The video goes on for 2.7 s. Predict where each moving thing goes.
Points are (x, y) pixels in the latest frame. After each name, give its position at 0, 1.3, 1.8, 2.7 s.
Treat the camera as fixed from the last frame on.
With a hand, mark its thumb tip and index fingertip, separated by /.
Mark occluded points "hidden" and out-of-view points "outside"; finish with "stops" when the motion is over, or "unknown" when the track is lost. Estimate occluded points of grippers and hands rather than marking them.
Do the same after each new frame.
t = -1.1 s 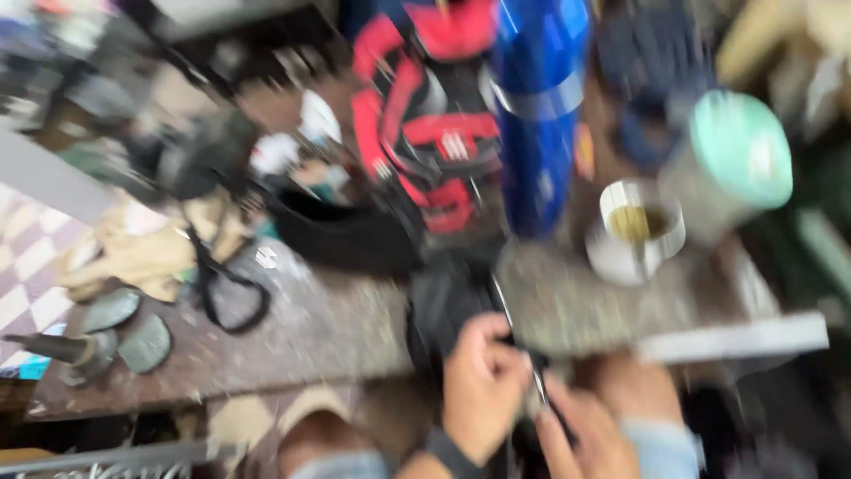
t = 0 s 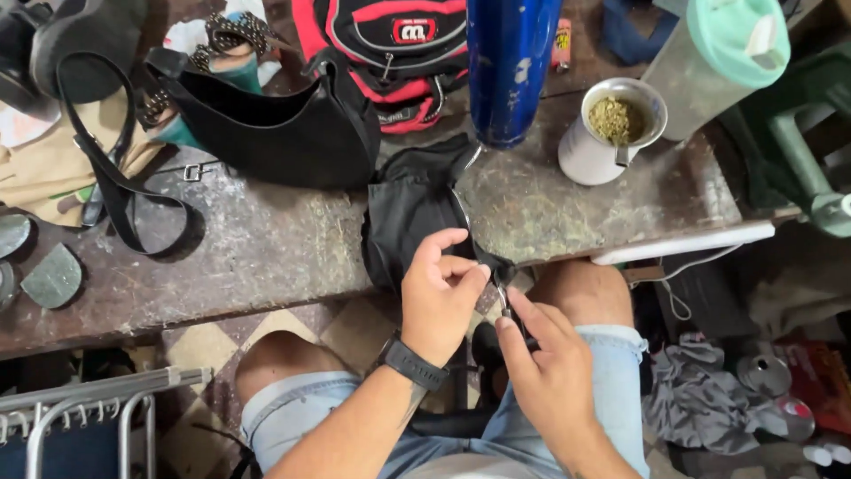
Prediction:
left hand: (482, 268)/(467, 235) (483, 268)/(467, 236) (482, 270)/(467, 239) (478, 265)/(486, 257)

